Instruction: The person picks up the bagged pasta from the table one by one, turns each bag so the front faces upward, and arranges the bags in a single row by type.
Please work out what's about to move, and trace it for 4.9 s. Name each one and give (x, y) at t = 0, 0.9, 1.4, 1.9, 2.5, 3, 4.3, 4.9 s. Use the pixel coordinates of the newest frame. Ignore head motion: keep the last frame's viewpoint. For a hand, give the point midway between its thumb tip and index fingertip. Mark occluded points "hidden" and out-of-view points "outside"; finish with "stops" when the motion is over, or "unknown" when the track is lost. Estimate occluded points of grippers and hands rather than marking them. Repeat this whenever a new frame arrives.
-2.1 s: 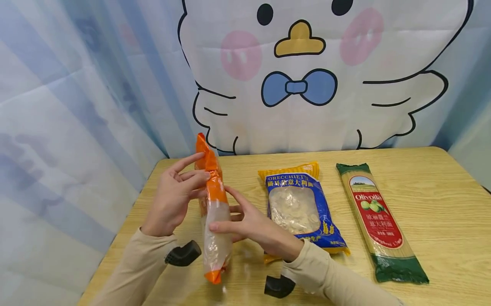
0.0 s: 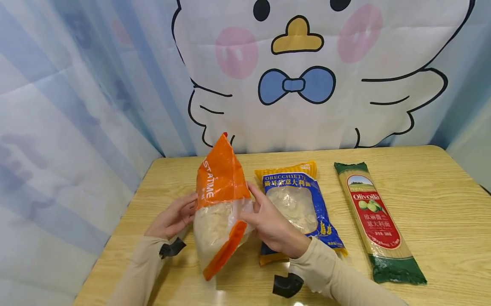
orange and clear pasta bag: (220, 207) (207, 203) (206, 207) (207, 207) (205, 210) (208, 214) stops
left hand: (202, 194) (181, 173) (177, 171) (180, 171) (181, 171) (186, 176) (192, 185) (189, 184)
right hand: (238, 196) (238, 216) (237, 219) (237, 220) (233, 224) (235, 228) stops

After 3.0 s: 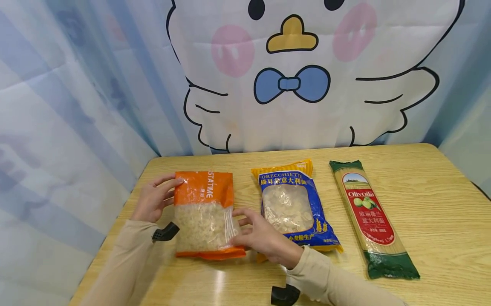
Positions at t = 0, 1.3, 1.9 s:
left hand: (182, 176) (188, 184) (185, 183)

